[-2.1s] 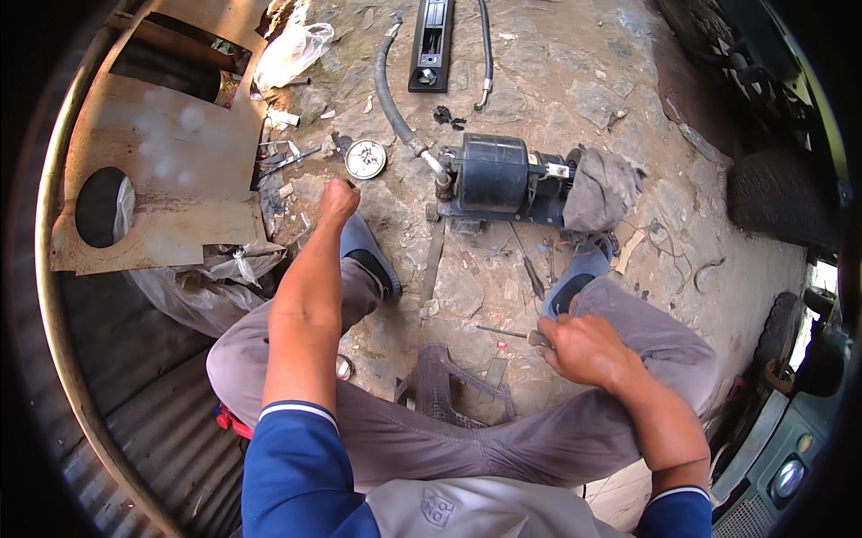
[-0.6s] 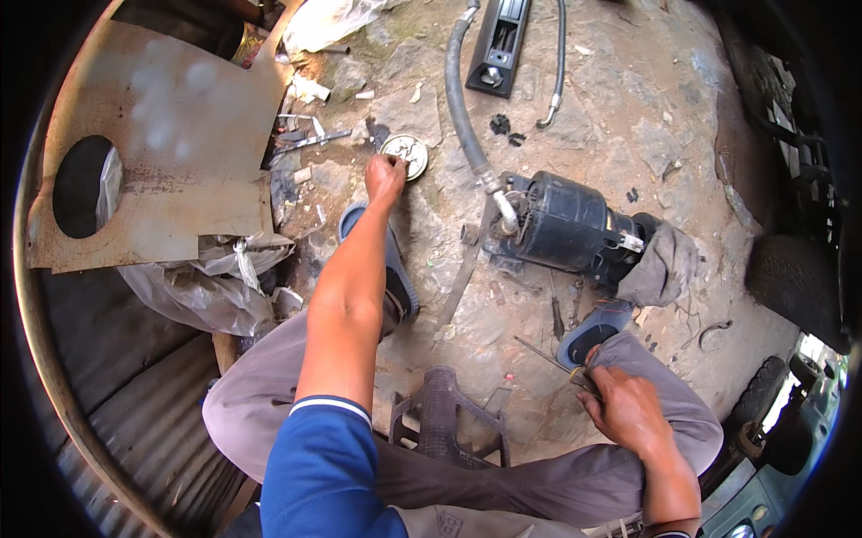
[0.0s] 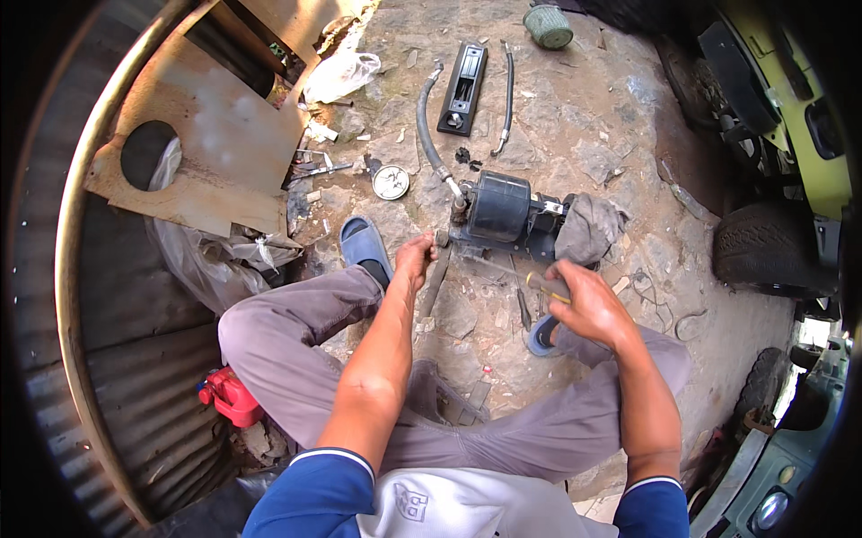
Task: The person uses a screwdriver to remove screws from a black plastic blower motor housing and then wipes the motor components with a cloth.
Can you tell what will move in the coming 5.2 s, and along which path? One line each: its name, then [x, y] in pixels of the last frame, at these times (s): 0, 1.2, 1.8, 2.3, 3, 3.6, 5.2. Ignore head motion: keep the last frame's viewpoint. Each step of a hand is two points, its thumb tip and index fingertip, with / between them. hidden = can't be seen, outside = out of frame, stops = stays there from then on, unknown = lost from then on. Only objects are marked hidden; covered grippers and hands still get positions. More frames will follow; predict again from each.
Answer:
yellow and black handled screwdriver: [529, 278] [532, 289] [518, 295] [488, 256] [476, 242] [464, 240] [462, 228]
left hand: [430, 235]/[433, 233] [458, 258]/[464, 259] [469, 251]/[478, 250] [474, 236]/[479, 233] [476, 236]/[482, 234] [478, 236]/[483, 233] [476, 221]/[485, 221]
right hand: [555, 299]/[557, 273] [558, 302]/[559, 287] [544, 317]/[543, 292] [517, 275]/[510, 254] [503, 256]/[494, 236] [491, 255]/[481, 239] [480, 230]/[490, 203]

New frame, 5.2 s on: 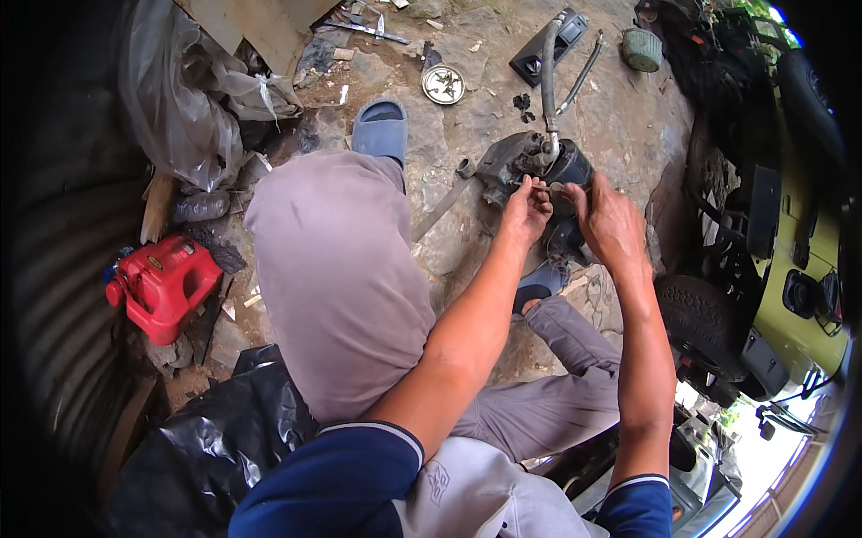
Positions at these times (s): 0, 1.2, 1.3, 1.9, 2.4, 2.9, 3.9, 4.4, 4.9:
right hand: [576, 203]/[594, 185] [564, 206]/[584, 194] [572, 208]/[590, 189] [580, 210]/[596, 202] [563, 209]/[582, 191] [567, 191]/[579, 186] [565, 207]/[577, 216] [546, 217]/[570, 208] [560, 205]/[569, 201]

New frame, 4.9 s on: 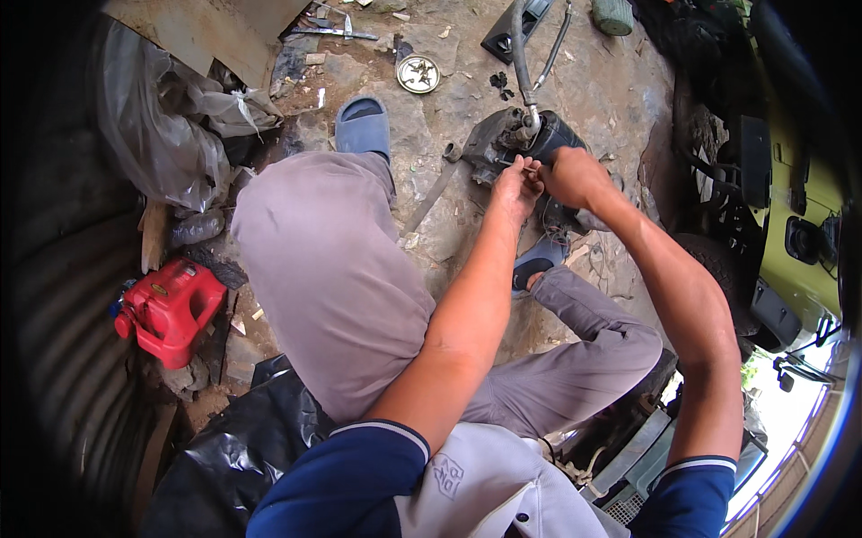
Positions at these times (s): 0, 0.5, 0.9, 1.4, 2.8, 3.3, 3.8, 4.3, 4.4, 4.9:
yellow and black handled screwdriver: [537, 167] [541, 168] [536, 168] [541, 168] [542, 164] [532, 169] [571, 224] [543, 267] [545, 273] [542, 275]
left hand: [516, 156]/[528, 161] [516, 153]/[528, 158] [515, 153]/[526, 158] [516, 153]/[526, 159] [515, 150]/[527, 155] [510, 153]/[526, 155] [466, 168]/[474, 171] [380, 104]/[375, 109] [379, 94]/[373, 99] [397, 81]/[389, 81]
right hand: [550, 177]/[558, 173] [554, 174]/[565, 168] [550, 188]/[548, 167] [556, 182]/[567, 178] [548, 166]/[567, 172] [544, 176]/[552, 172] [590, 248]/[600, 242] [557, 286]/[563, 279] [558, 291]/[566, 285] [556, 294]/[563, 286]

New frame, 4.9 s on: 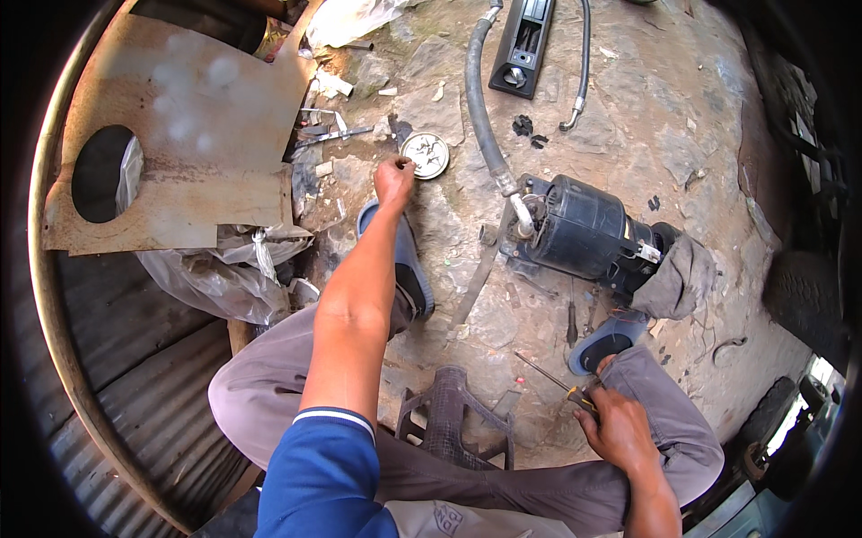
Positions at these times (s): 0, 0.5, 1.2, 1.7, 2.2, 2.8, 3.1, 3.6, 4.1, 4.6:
yellow and black handled screwdriver: [570, 391] [574, 386] [580, 390] [606, 419] [563, 423] [542, 338] [528, 290] [501, 211] [509, 217] [505, 223]
left hand: [413, 163]/[408, 162] [422, 163]/[414, 163] [412, 150]/[408, 143] [512, 285]/[522, 277] [514, 280]/[522, 287] [552, 227]/[545, 228] [591, 197]/[580, 196] [596, 171]/[580, 162] [603, 184]/[588, 173] [594, 184]/[583, 175]
right hand: [582, 417]/[595, 404] [581, 412]/[594, 402] [584, 413]/[596, 398] [601, 442]/[618, 415] [558, 445]/[574, 419] [629, 290]/[618, 292] [637, 275]/[628, 281] [646, 272]/[636, 281] [654, 282]/[645, 287] [653, 287]/[655, 284]

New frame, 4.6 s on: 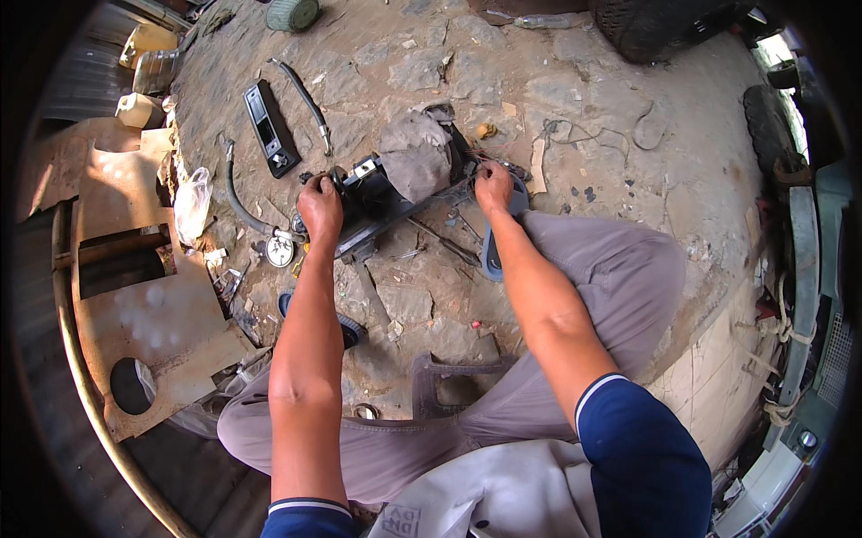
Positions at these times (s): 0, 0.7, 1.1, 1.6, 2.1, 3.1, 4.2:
yellow and black handled screwdriver: [306, 246] hidden hidden hidden [283, 255] [284, 257] [287, 248]
left hand: [324, 176]/[323, 176] [320, 184]/[324, 183] [311, 185]/[316, 183] [321, 183]/[318, 178] [318, 192]/[315, 187] stops
right hand: [481, 166]/[483, 162] [472, 156]/[469, 146] [467, 171]/[468, 159] [468, 164]/[464, 148] [467, 146]/[470, 141] [463, 172]/[461, 166] [462, 141]/[462, 141]

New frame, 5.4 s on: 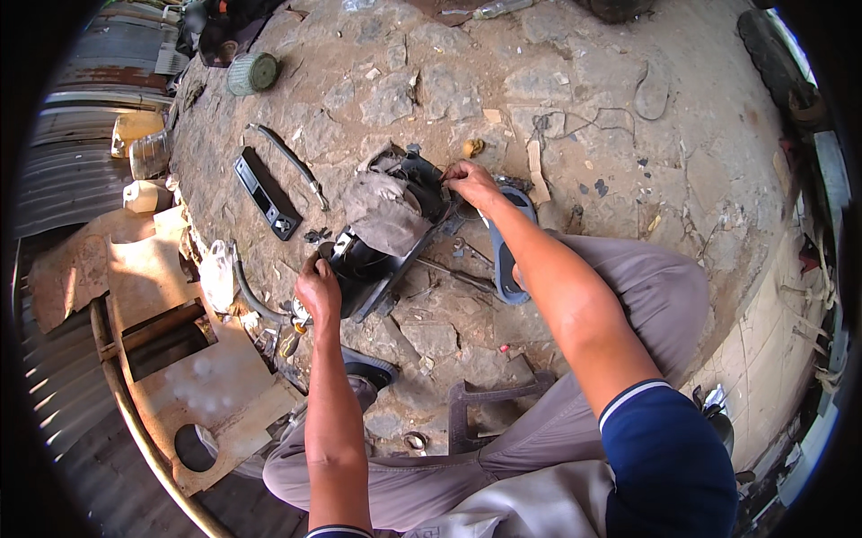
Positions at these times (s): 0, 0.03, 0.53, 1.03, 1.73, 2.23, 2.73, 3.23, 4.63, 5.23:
yellow and black handled screwdriver: [299, 325] [299, 325] [300, 322] [301, 324] [301, 322] hidden hidden hidden [353, 318] [352, 319]
black plastic blower motor housing: [376, 243] [377, 243] [377, 238] [378, 240] [377, 247] [379, 245] [386, 240] [383, 242] [361, 264] [374, 256]
left hand: [319, 258]/[317, 251] [319, 258]/[317, 251] [320, 257]/[317, 251] [320, 256]/[318, 250] [316, 252]/[316, 246] [314, 252]/[317, 246] [319, 249]/[325, 240] [315, 258]/[321, 246] [317, 255]/[335, 259] [313, 260]/[331, 262]
right hand: [445, 184]/[448, 178] [444, 183]/[448, 177] [449, 210]/[454, 187] [444, 216]/[456, 197] [452, 235]/[460, 228] [451, 252]/[459, 239] [492, 232]/[495, 216] [450, 169]/[461, 159] [328, 269]/[330, 262] [465, 191]/[466, 185]

